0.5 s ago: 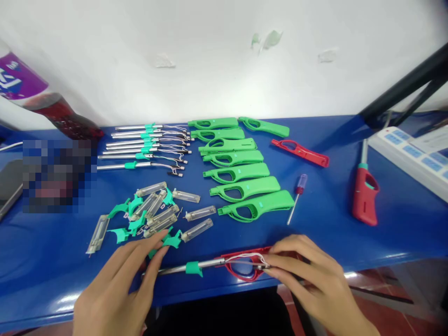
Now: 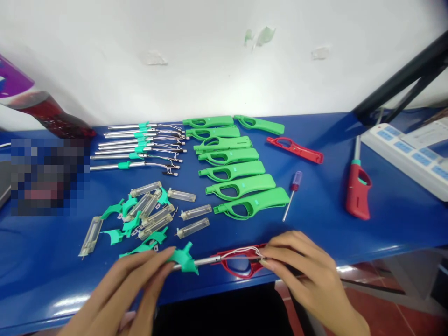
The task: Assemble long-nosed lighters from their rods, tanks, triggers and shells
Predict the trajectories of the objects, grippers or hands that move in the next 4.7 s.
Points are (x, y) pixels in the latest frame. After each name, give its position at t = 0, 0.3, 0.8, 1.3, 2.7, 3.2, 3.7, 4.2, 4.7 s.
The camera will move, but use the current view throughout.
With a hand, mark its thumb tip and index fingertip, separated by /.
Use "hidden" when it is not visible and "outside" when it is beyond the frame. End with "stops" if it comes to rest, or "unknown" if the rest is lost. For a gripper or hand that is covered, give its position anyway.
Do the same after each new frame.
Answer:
green trigger: (182, 256) (206, 260) (244, 267) (250, 267) (251, 265) stops
right hand: (267, 257)/(260, 257) (267, 257)/(261, 256) (265, 262)/(262, 259) (264, 267)/(262, 260) (266, 266)/(263, 262) (269, 266)/(262, 261) (267, 267)/(265, 261) stops

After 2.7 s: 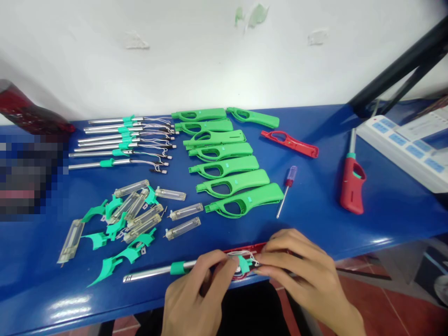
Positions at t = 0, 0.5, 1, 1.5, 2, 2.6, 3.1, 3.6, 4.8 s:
left hand: (217, 272)/(234, 260) (216, 270)/(233, 256) (233, 278)/(239, 262) (232, 274)/(238, 257) (234, 273)/(237, 255) (233, 271)/(237, 254) (232, 275)/(239, 255) unknown
right hand: (259, 266)/(256, 262) (261, 267)/(254, 261) (259, 267)/(257, 260) (258, 263)/(257, 261) (257, 265)/(258, 263) (258, 265)/(257, 261) (262, 263)/(257, 260) (269, 258)/(262, 254) (279, 269)/(265, 261)

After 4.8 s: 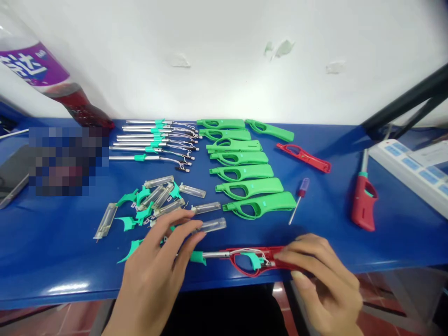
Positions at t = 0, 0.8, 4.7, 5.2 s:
clear fuel tank: (210, 226) (285, 240) (253, 299) (248, 301)
small metal valve lever: hidden (165, 236) (237, 285) (233, 288)
left hand: (194, 233)/(201, 226) (159, 246)/(163, 240) (220, 289)/(229, 315) (213, 296)/(226, 313)
right hand: (292, 269)/(279, 259) (297, 251)/(291, 236) (257, 307)/(249, 284) (252, 311)/(243, 284)

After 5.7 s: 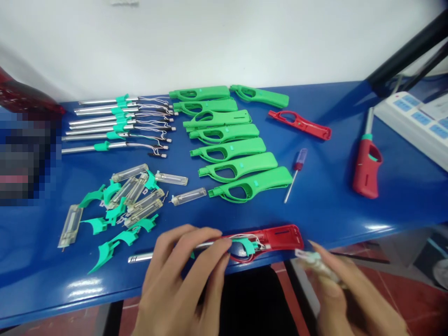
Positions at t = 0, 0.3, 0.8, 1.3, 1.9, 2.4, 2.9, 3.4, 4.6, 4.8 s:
metal rod with green collar and wires: (185, 251) (186, 251) (185, 250) (185, 249) (186, 249) (186, 249) (187, 248) (189, 246) (191, 247) (191, 242)
green trigger: (247, 245) (247, 245) (247, 246) (248, 246) (248, 245) (247, 245) (248, 245) (256, 241) hidden hidden
clear fuel tank: (321, 267) (328, 246) (305, 265) (301, 273) (298, 278) (297, 278) (297, 277) (310, 268) (305, 250) (306, 249)
small metal valve lever: (300, 254) (321, 247) (306, 280) (300, 292) (296, 300) (296, 299) (295, 299) (312, 286) (297, 257) (298, 257)
left hand: (215, 252)/(230, 244) (226, 246)/(236, 232) (224, 243)/(239, 235) (227, 244)/(240, 237) (225, 244)/(240, 238) (223, 239)/(239, 238) (223, 239)/(240, 237) (244, 242)/(256, 234) (255, 229)/(257, 238) (255, 228)/(256, 234)
right hand: (312, 271)/(311, 253) (335, 253)/(305, 246) (275, 243)/(294, 263) (270, 240)/(291, 269) (272, 235)/(289, 268) (271, 235)/(288, 267) (272, 234)/(278, 260) (277, 233)/(303, 264) (280, 232)/(295, 252) (281, 232)/(295, 250)

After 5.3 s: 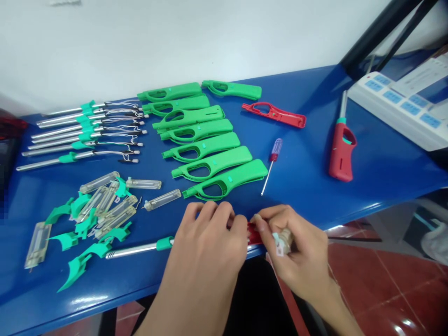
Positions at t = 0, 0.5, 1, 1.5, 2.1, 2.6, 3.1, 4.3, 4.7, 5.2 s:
red lighter shell half: (253, 234) (251, 232) (249, 233) (245, 236) (238, 238) stops
clear fuel tank: (285, 240) (283, 240) (288, 243) (301, 237) (276, 215) (259, 227) (258, 228) (255, 231) (261, 230) (258, 232)
small metal valve lever: (280, 249) (277, 249) (289, 257) (306, 240) (253, 214) (240, 231) (240, 231) hidden hidden hidden
left hand: (233, 226)/(236, 234) (230, 228)/(239, 230) (221, 234)/(238, 223) (218, 235)/(236, 224) (219, 237)/(235, 228) (222, 237)/(235, 228) (221, 237)/(235, 228) (223, 241)/(235, 232) (224, 237)/(235, 229) (221, 239)/(234, 235)
right hand: (260, 225)/(276, 244) (260, 226)/(274, 242) (259, 224)/(276, 232) (272, 213)/(290, 212) (267, 220)/(259, 204) (257, 229)/(242, 225) (257, 231)/(244, 226) (249, 234)/(237, 230) (254, 233)/(247, 227) (251, 235)/(243, 231)

